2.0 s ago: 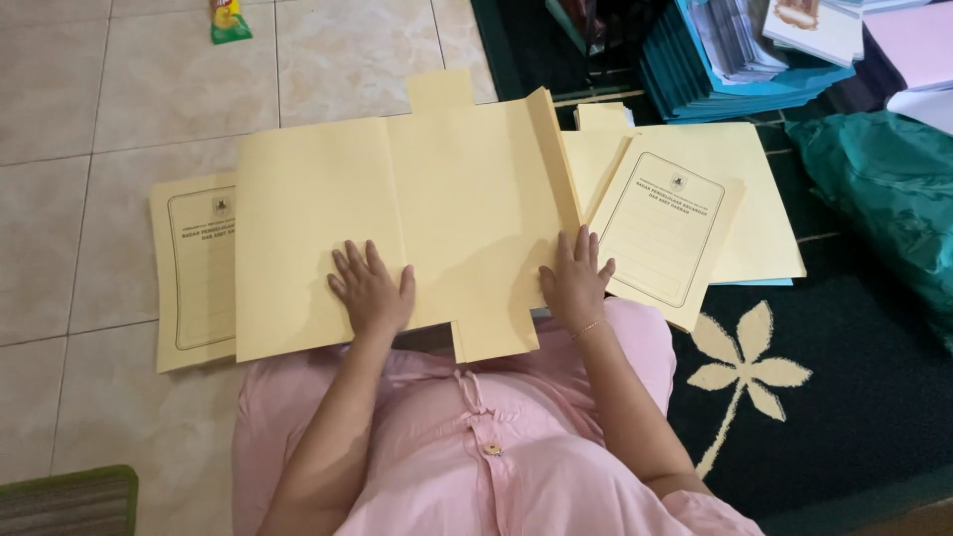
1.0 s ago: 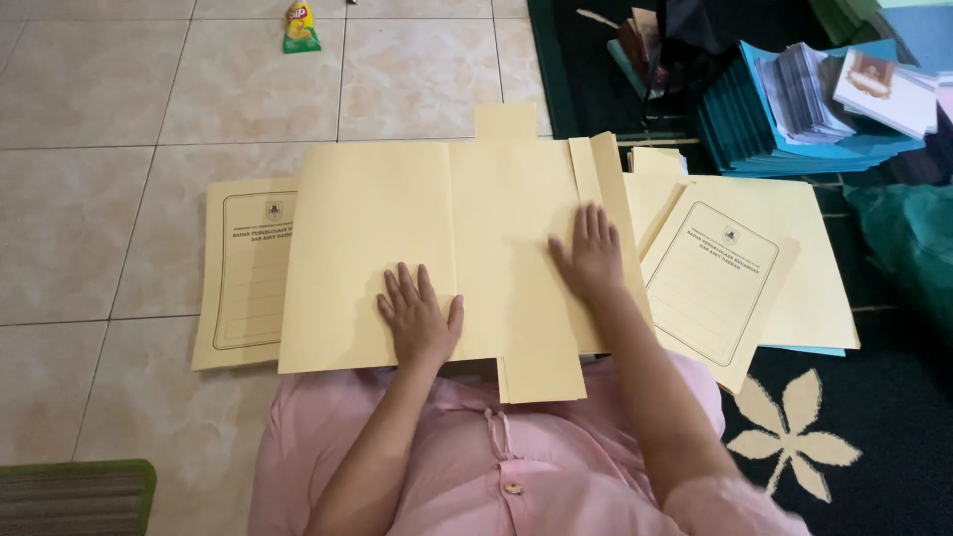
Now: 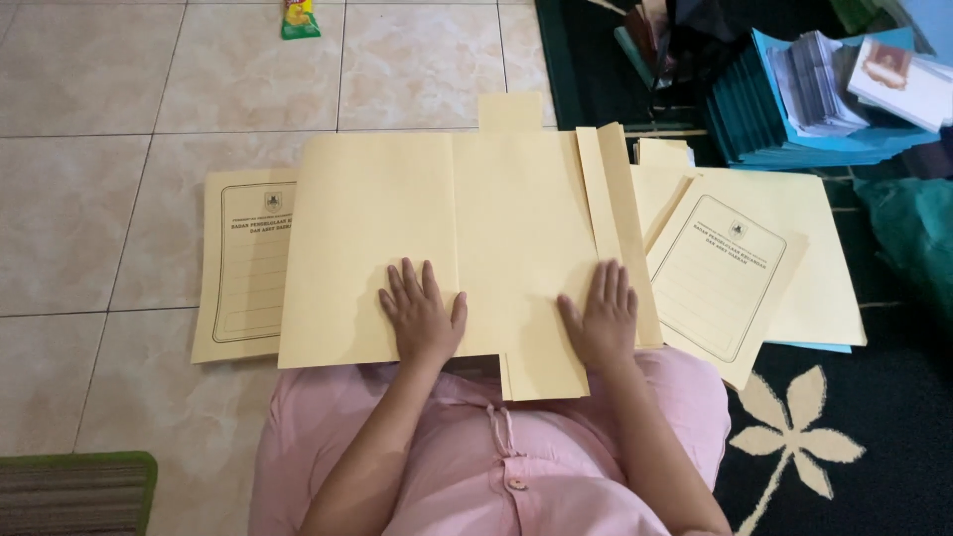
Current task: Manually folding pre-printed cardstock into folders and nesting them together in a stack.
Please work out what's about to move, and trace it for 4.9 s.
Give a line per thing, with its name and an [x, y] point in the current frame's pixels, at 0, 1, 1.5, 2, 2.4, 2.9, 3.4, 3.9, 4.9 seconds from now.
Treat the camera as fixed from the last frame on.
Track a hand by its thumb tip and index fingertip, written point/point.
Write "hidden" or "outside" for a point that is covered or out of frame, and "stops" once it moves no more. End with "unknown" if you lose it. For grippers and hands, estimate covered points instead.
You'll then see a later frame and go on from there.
left hand: [460, 296]/[426, 267] [494, 265]/[458, 232] [494, 242]/[462, 206] [491, 215]/[467, 183] [509, 322]/[481, 280] [502, 209]/[475, 176] [512, 345]/[486, 274] [512, 350]/[486, 276] [470, 300]/[476, 270]
right hand: [557, 292]/[600, 262] [543, 286]/[581, 256] [545, 283]/[582, 254] [548, 280]/[585, 251] [549, 279]/[585, 251] [544, 279]/[581, 251] [545, 280]/[581, 249] [556, 266]/[568, 249] [523, 308]/[533, 271]

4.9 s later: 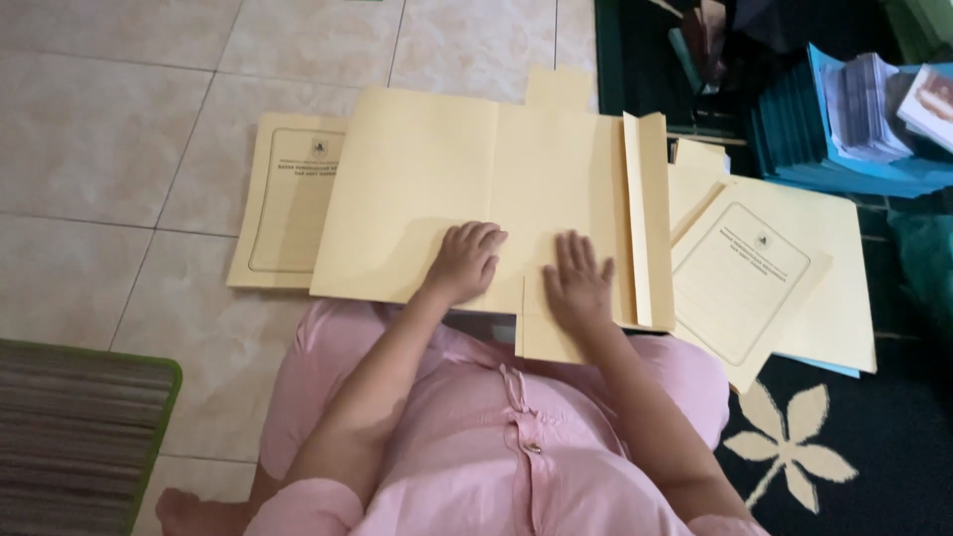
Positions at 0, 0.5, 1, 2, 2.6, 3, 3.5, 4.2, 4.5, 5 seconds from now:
yellow printed cardstock folder: [490, 204] [493, 210] [494, 213] [497, 212] [491, 210] [491, 205] [495, 204] [497, 205] [496, 207] [560, 204]
left hand: [494, 259]/[503, 232] [498, 263]/[486, 223] [498, 261]/[486, 223] [497, 262]/[487, 224] [494, 261]/[484, 222] [442, 242]/[394, 209] [441, 253]/[360, 221] [436, 252]/[362, 214] [448, 242]/[376, 201] [544, 257]/[526, 227]
right hand: [544, 269]/[557, 238] [535, 197]/[560, 172] [555, 120]/[598, 99] [513, 140]/[535, 115] [531, 172]/[552, 151] [586, 206]/[598, 189] [599, 258]/[622, 227] [579, 258]/[611, 234] [616, 264]/[615, 231] [579, 307]/[619, 239]

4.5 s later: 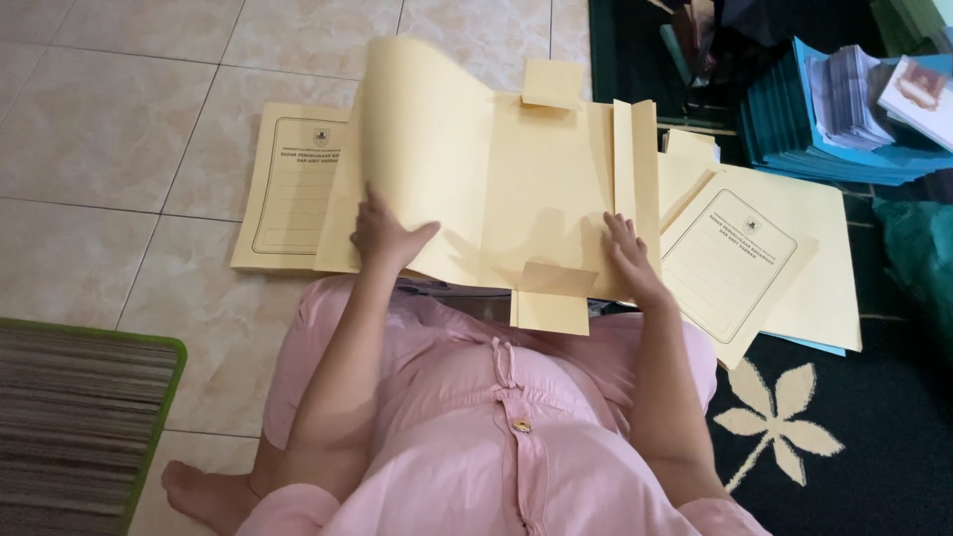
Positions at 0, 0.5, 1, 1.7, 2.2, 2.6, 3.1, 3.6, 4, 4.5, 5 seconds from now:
yellow printed cardstock folder: [488, 188] [550, 184] [568, 188] [524, 206] [517, 216] [519, 217] [515, 216] [519, 219] [518, 215] [519, 211] [515, 218]
left hand: [440, 221]/[370, 181] [533, 233]/[516, 206] [547, 272]/[523, 199] [499, 310]/[497, 264] [500, 237]/[476, 198] [501, 239]/[473, 203] [501, 240]/[473, 203] [501, 240]/[473, 203] [501, 239]/[474, 203] [502, 235]/[474, 198] [509, 171]/[476, 138]
right hand: [604, 244]/[605, 213] [568, 287]/[608, 222] [612, 256]/[638, 213] [572, 258]/[601, 220] [540, 266]/[567, 238] [533, 156]/[565, 136] [530, 272]/[559, 239] [528, 163]/[560, 143] [536, 267]/[566, 240] [532, 170]/[563, 148] [534, 241]/[563, 216]

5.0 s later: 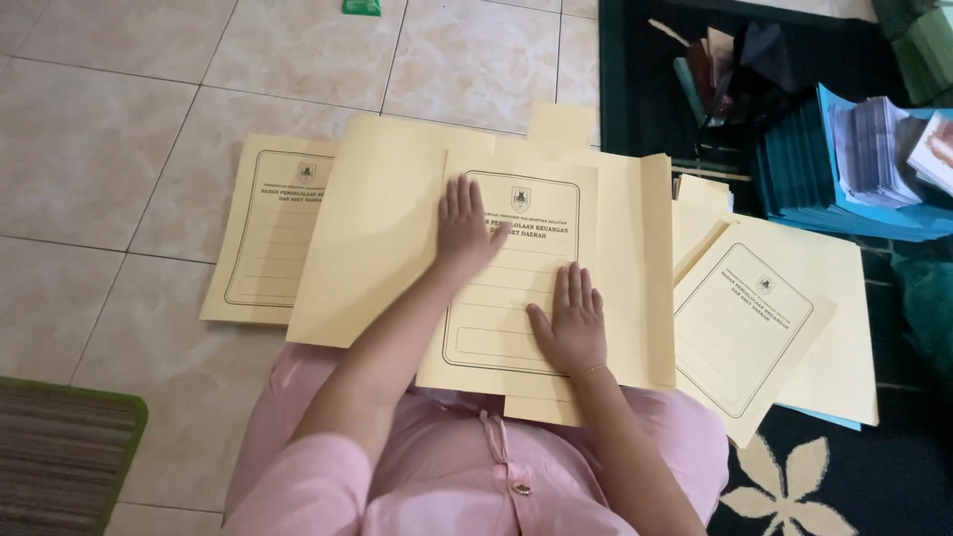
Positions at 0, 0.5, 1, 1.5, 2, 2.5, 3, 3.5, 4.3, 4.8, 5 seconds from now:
left hand: [506, 221]/[472, 183] [501, 312]/[472, 266] [504, 215]/[474, 178] [506, 278]/[477, 236] [501, 286]/[474, 242] [499, 302]/[472, 259] [500, 304]/[474, 262] [501, 302]/[474, 260] [501, 302]/[474, 259] [504, 306]/[475, 261] [514, 256]/[476, 216]
right hand: [531, 302]/[564, 270] [530, 302]/[564, 270] [530, 300]/[563, 269] [530, 300]/[564, 269] [531, 296]/[563, 266] [533, 214]/[564, 191] [532, 330]/[564, 294] [539, 219]/[561, 196] [541, 209]/[565, 186] [541, 307]/[568, 275] [540, 304]/[567, 275]

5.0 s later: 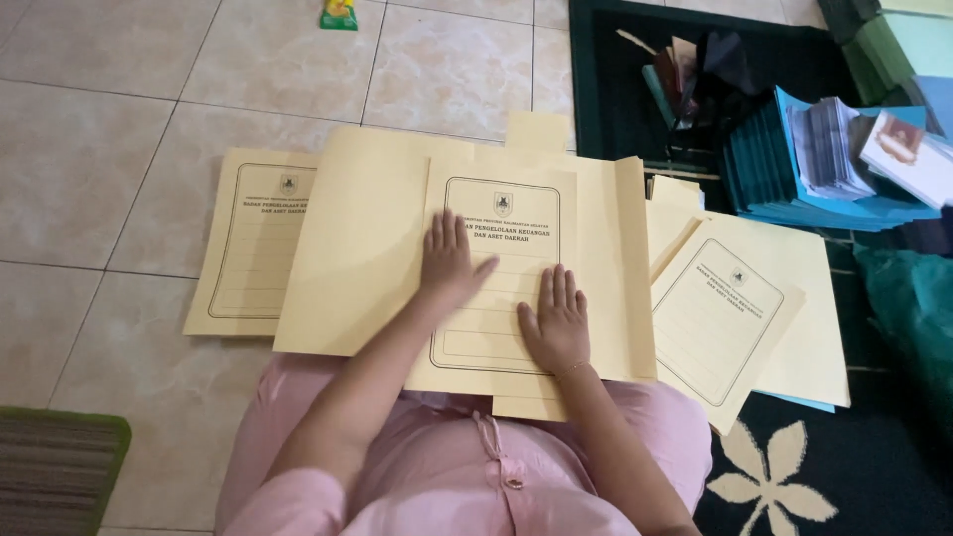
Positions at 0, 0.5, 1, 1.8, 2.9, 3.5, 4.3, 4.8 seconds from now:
left hand: [496, 258]/[458, 220] [489, 318]/[457, 273] [496, 227]/[462, 189] [500, 229]/[466, 192] [481, 323]/[450, 279] stops
right hand: [523, 304]/[549, 275] [525, 299]/[550, 272] [524, 298]/[549, 270] [524, 297]/[549, 269] [513, 242]/[541, 215] [513, 224]/[538, 200] [511, 215]/[541, 191] [511, 313]/[543, 279]

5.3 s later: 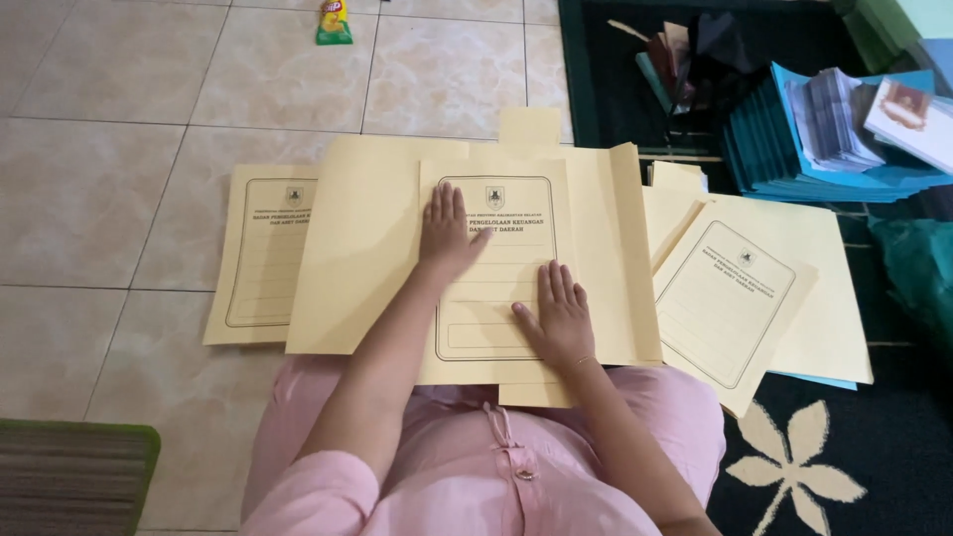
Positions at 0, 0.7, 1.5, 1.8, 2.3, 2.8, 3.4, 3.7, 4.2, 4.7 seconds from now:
yellow printed cardstock folder: [496, 268] [498, 266] [500, 260] [500, 276] [563, 262] [787, 243] [708, 287] [726, 285] stops
yellow cardstock folder sheet with tabs: [410, 244] [410, 244] [410, 244] [410, 244] [410, 244] [410, 244] [410, 244] [410, 244] [445, 240] [449, 241]
left hand: [489, 228]/[455, 193] [490, 227]/[457, 191] [469, 314]/[432, 280] [430, 302]/[406, 282] [491, 291]/[477, 242] [709, 257]/[686, 223] [688, 302]/[688, 275] [559, 260]/[557, 230] [467, 288]/[435, 254] [469, 297]/[433, 262]
right hand: [512, 303]/[543, 271] [515, 301]/[543, 270] [530, 291]/[564, 262] [558, 289]/[573, 269] [654, 322]/[658, 305] [803, 344]/[830, 333] [730, 344]/[755, 342] [698, 300]/[724, 287] [592, 296]/[636, 273] [615, 298]/[620, 275]

